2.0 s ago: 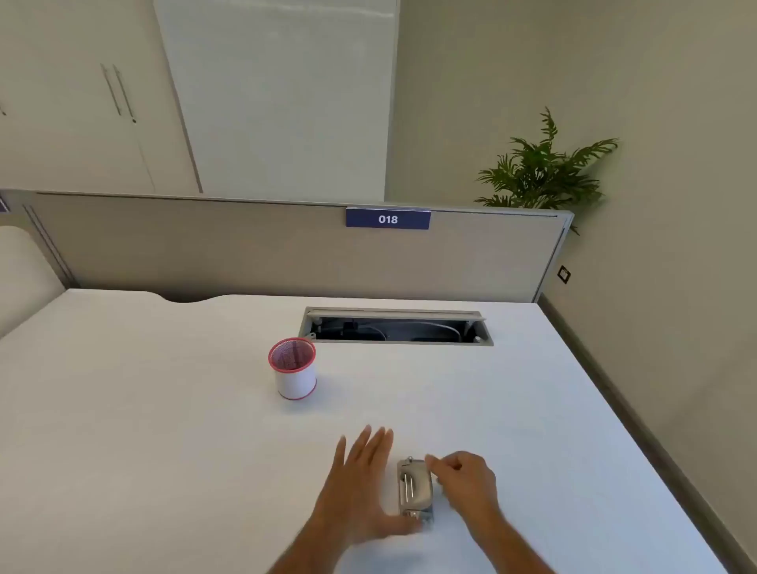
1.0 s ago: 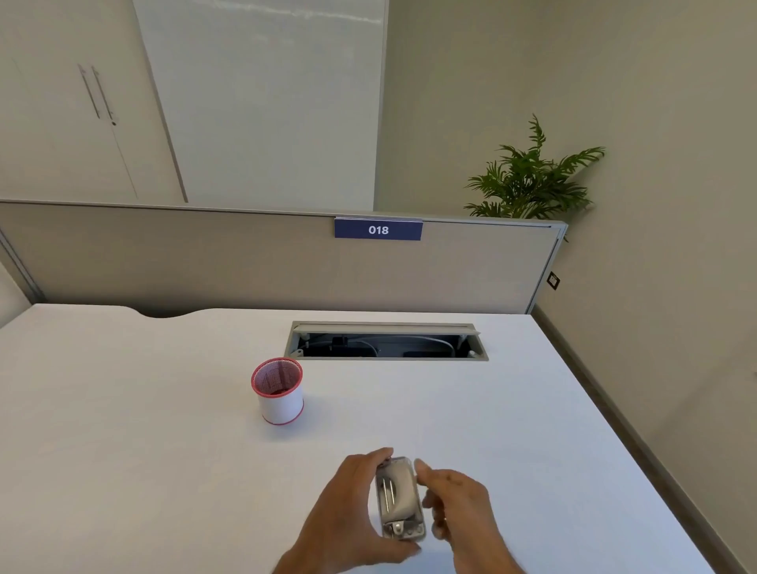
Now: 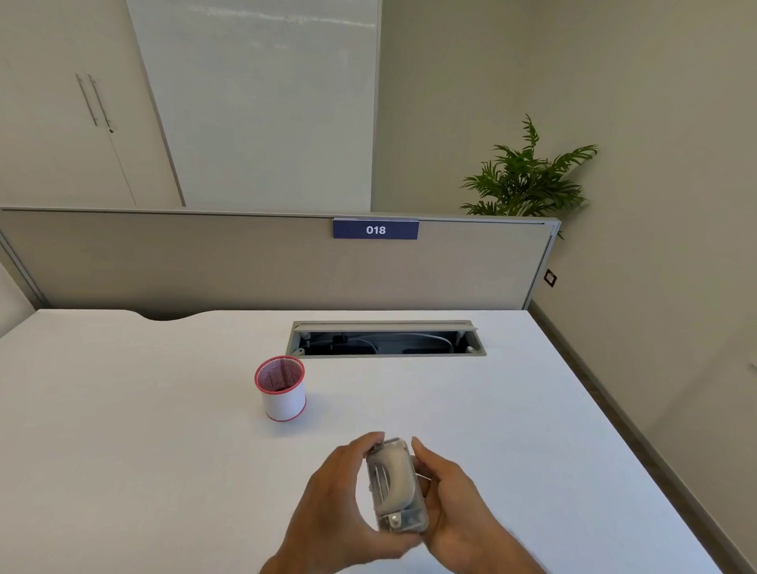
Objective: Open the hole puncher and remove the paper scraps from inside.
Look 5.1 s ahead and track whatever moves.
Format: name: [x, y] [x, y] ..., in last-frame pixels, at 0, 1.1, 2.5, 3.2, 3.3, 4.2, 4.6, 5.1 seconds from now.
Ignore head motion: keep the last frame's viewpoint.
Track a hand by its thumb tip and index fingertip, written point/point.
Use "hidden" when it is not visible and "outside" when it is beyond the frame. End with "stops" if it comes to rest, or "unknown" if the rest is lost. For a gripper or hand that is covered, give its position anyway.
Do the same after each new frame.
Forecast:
grey metal hole puncher: [396, 486] [381, 462] [387, 474] [393, 461] [400, 449] [406, 434] [406, 435] [400, 439]
left hand: [424, 547]/[390, 437] [411, 511]/[367, 416] [355, 430]/[382, 435] [361, 438]/[383, 454] [376, 452]/[394, 460] [394, 482]/[404, 454] [391, 482]/[401, 451] [420, 490]/[385, 383]
right hand: [409, 446]/[389, 468] [410, 475]/[386, 475] [392, 456]/[387, 472] [400, 443]/[382, 441] [406, 430]/[388, 431] [412, 413]/[400, 412] [412, 413]/[402, 410] [403, 420]/[392, 415]

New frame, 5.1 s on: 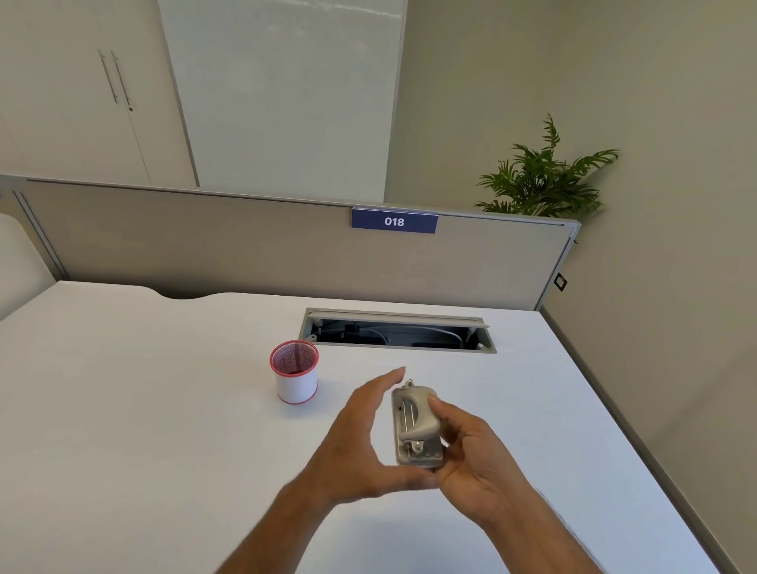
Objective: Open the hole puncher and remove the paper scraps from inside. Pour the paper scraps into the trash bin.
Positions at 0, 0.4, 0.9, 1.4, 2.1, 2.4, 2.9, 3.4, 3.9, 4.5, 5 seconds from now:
grey metal hole puncher: [418, 426] [412, 427] [419, 437] [419, 438] [417, 436] [417, 439] [388, 472] [375, 496] stops
translucent plastic collection tray: hidden hidden hidden hidden hidden hidden [447, 452] [443, 461] [420, 448] [343, 347] [312, 326]
white paper scraps: hidden hidden hidden hidden hidden hidden [444, 450] [440, 460] [417, 447] [342, 347] [310, 332]
left hand: [436, 477]/[404, 371] [441, 469]/[421, 387] [455, 480]/[433, 397] [453, 483]/[431, 399] [452, 477]/[425, 397] [448, 484]/[424, 398] [415, 518]/[401, 437] [402, 545]/[388, 466] [370, 483]/[348, 436] [307, 462]/[281, 426] [302, 451]/[279, 421]
right hand: [422, 408]/[410, 403] [424, 400]/[401, 407] [427, 407]/[392, 420] [424, 411]/[392, 420] [425, 415]/[391, 420] [433, 416]/[397, 422] [452, 425]/[418, 425] [446, 435]/[413, 436] [425, 428]/[391, 426] [358, 329]/[331, 331] [320, 310]/[311, 308]

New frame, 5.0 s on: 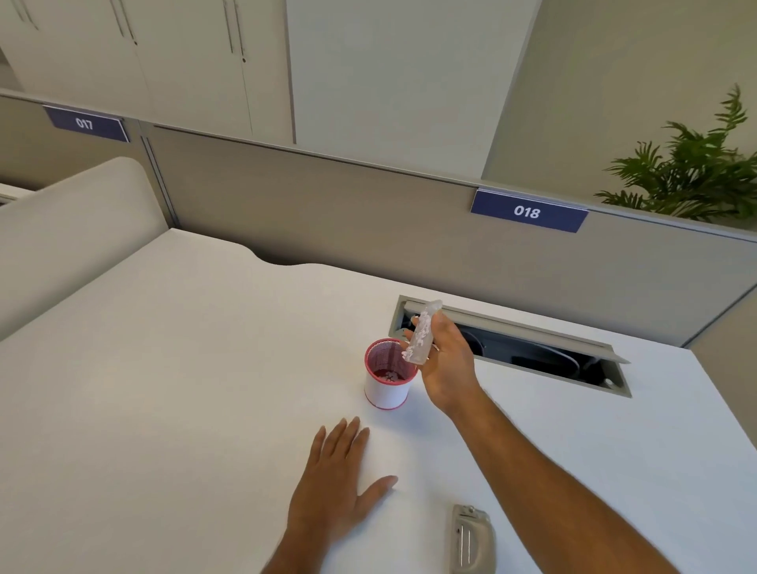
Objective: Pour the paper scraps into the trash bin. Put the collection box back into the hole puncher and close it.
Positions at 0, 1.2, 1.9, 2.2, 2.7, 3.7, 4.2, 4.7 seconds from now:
grey metal hole puncher: [473, 544] [473, 544] [473, 544] [473, 544] [473, 544] [505, 531] [565, 564] [559, 558]
translucent plastic collection tray: [422, 333] [383, 344] [394, 341] [450, 342] [530, 438] [566, 550] hidden hidden
left hand: [392, 477]/[365, 427] [392, 475]/[366, 435] [391, 476]/[366, 431] [392, 480]/[365, 439] [432, 521]/[407, 452] outside/[506, 486] outside/[585, 510] outside/[585, 522]
right hand: [434, 315]/[424, 311] [371, 363]/[385, 317] [380, 350]/[400, 312] [472, 328]/[450, 319] [549, 424]/[517, 402] [589, 535]/[548, 505] [554, 547]/[533, 524] [584, 534]/[541, 514]

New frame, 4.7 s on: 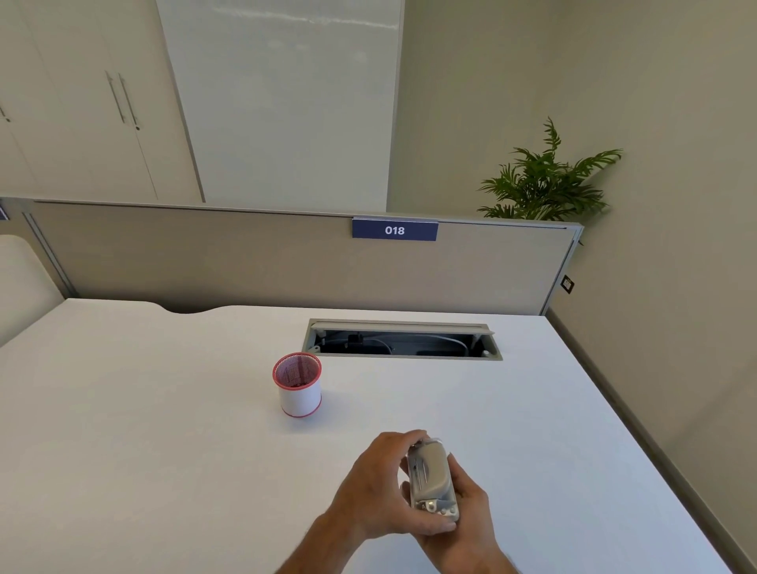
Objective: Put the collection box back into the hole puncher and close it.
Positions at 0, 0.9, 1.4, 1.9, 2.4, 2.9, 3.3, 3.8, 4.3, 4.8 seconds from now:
grey metal hole puncher: [432, 480] [432, 478] [423, 478] [421, 478] [421, 478] [419, 485] [414, 488] [412, 490] [408, 515] [406, 520]
left hand: [457, 527]/[434, 440] [456, 528]/[430, 433] [442, 531]/[423, 433] [399, 461]/[411, 453] [401, 477]/[409, 461] [409, 494]/[411, 466] [403, 497]/[405, 470] [382, 481]/[384, 464] [367, 524]/[332, 498] [367, 529]/[330, 504]
right hand: [445, 455]/[413, 450] [445, 457]/[412, 454] [435, 455]/[411, 455] [426, 461]/[413, 455] [431, 479]/[410, 453] [435, 501]/[417, 474] [426, 481]/[420, 467] [417, 481]/[419, 495] [411, 509]/[416, 525] [405, 506]/[413, 520]

